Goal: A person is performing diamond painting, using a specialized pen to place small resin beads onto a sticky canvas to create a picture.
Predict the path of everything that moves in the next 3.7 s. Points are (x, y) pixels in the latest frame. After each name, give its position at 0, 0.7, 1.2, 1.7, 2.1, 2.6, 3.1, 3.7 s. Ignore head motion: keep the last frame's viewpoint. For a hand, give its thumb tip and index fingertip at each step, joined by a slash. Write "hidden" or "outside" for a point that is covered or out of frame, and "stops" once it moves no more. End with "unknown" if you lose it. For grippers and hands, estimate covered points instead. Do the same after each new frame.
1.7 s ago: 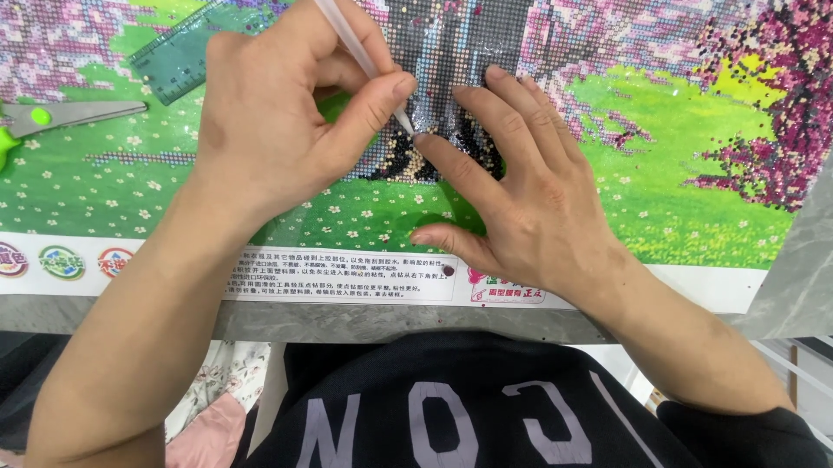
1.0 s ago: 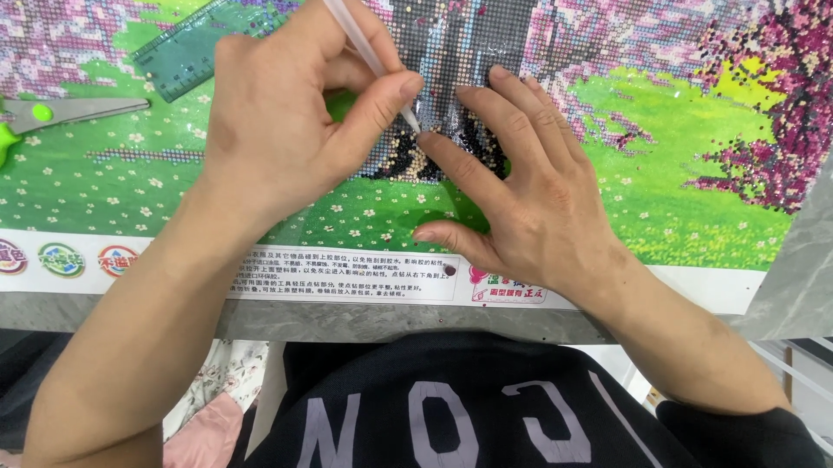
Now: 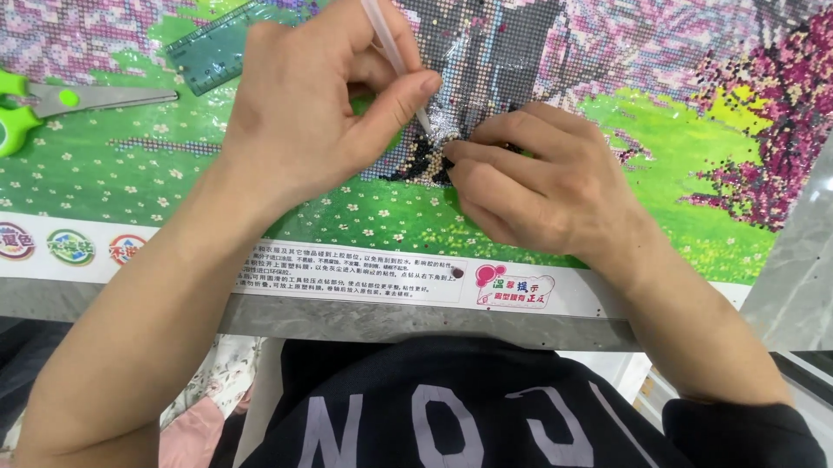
translucent white diamond painting pen: (384, 36) (384, 39) (376, 35) (368, 28) (366, 28) stops
left hand: (436, 75)/(410, 73) (448, 91)/(416, 80) (425, 42)/(398, 64) (405, 29)/(402, 80) (399, 23)/(396, 86) (395, 17)/(398, 80) stops
right hand: (455, 159)/(473, 183) (451, 162)/(481, 181) (470, 146)/(484, 146) (462, 137)/(452, 136) (463, 144)/(448, 149) (479, 124)/(478, 129) (481, 144)/(456, 153) (473, 129)/(460, 152)

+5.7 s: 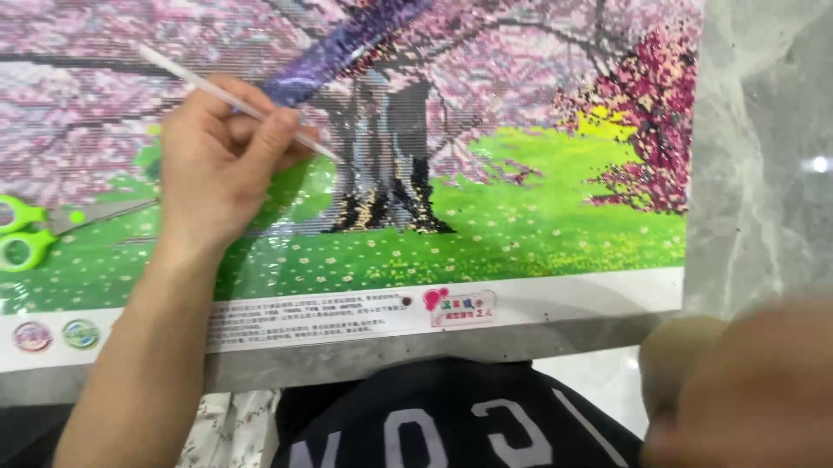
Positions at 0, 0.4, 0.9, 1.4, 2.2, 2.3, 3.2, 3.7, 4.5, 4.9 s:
translucent white diamond painting pen: (239, 104) (239, 108) (241, 109) (242, 110) (243, 110) (243, 110) (242, 110) (244, 110) (245, 114) (254, 118)
right hand: (631, 248)/(718, 266) (432, 170)/(429, 150) (422, 151)/(407, 145) (422, 155)/(414, 151) (416, 158)/(410, 165) (437, 165)/(412, 160) (431, 156)/(407, 165) (533, 338)/(544, 336) (421, 366)/(391, 367) (402, 369)/(375, 348)

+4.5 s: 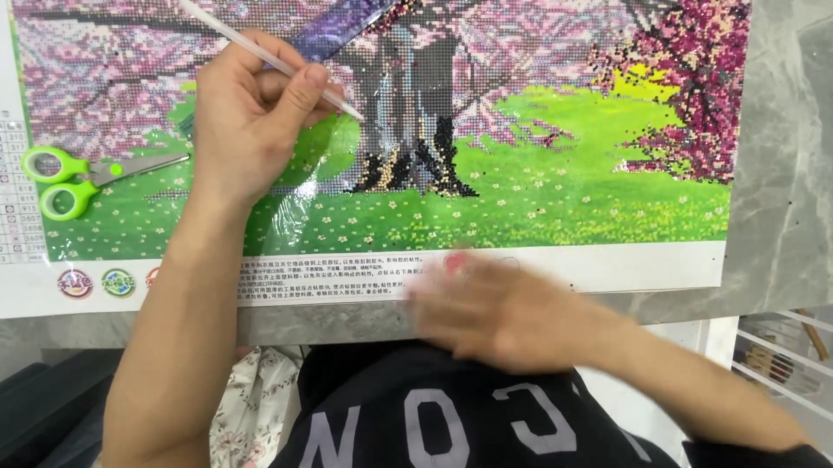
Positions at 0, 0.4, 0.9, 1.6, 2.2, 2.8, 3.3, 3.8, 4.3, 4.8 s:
translucent white diamond painting pen: (271, 60) (280, 65) (287, 69) (301, 132) (377, 212) (230, 59) (260, 49) (239, 36) (255, 38) (262, 38)
small dark red wax piece: hidden hidden hidden (542, 253) (479, 233) (436, 220) stops
left hand: (323, 72)/(312, 75) (326, 69)/(313, 74) (326, 71)/(314, 73) (379, 140)/(373, 153) (454, 265)/(431, 244) (322, 86)/(309, 92) (332, 75)/(324, 72) (318, 61)/(307, 61) (320, 55)/(308, 54) (317, 48)/(313, 50)
right hand: (439, 325)/(409, 324) (420, 328)/(393, 305) (419, 353)/(421, 346) (524, 258)/(554, 253) (520, 287)/(501, 284) (474, 149)/(493, 125) unknown

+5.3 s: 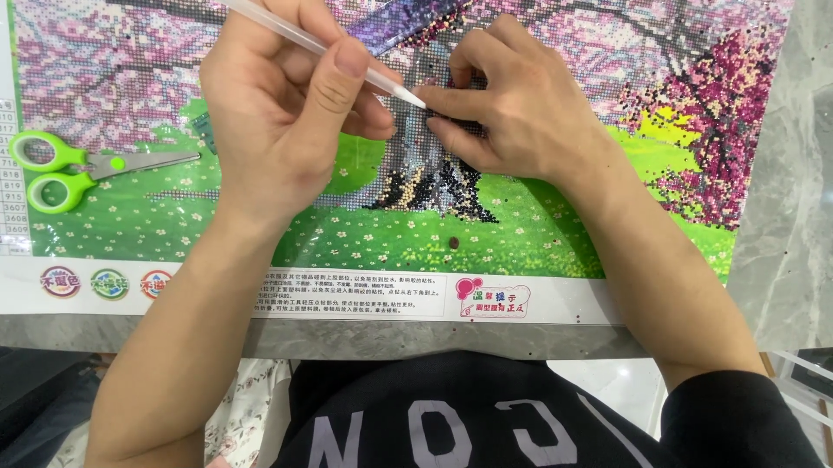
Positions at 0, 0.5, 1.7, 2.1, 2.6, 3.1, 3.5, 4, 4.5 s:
translucent white diamond painting pen: (312, 45) (309, 43) (317, 45) (317, 47) (318, 48) (311, 51) (279, 130) (245, 193) (299, 171)
left hand: (360, 45)/(355, 57) (363, 47)/(352, 55) (372, 53)/(361, 54) (373, 57)/(360, 56) (378, 65)/(366, 62) (375, 63)/(358, 65) (378, 155)/(371, 134) (362, 172)/(373, 174) (382, 135)/(404, 148)
right hand: (427, 114)/(423, 93) (428, 94)/(425, 47) outside/(522, 16) (633, 171)/(648, 158) unknown

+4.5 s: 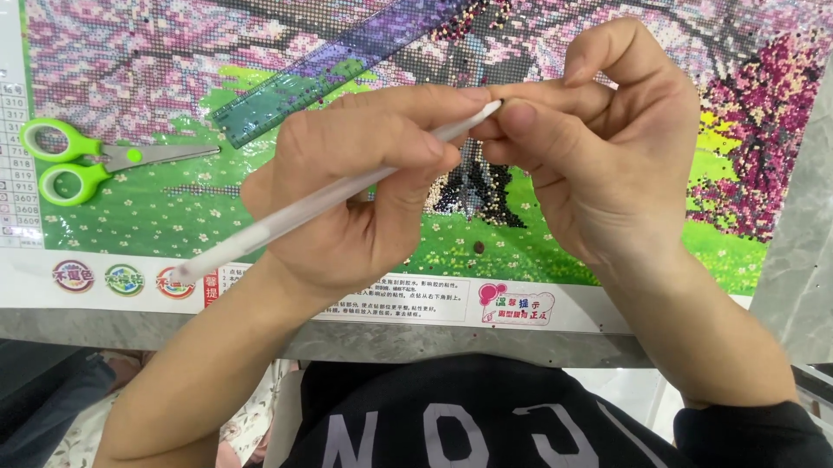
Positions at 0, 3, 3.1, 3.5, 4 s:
translucent white diamond painting pen: (341, 190) (484, 76) (484, 67) (478, 59) (475, 63)
left hand: (435, 155)/(453, 166) (519, 108)/(523, 89) (518, 97)/(513, 78) (507, 69)/(495, 53) (502, 74)/(492, 59)

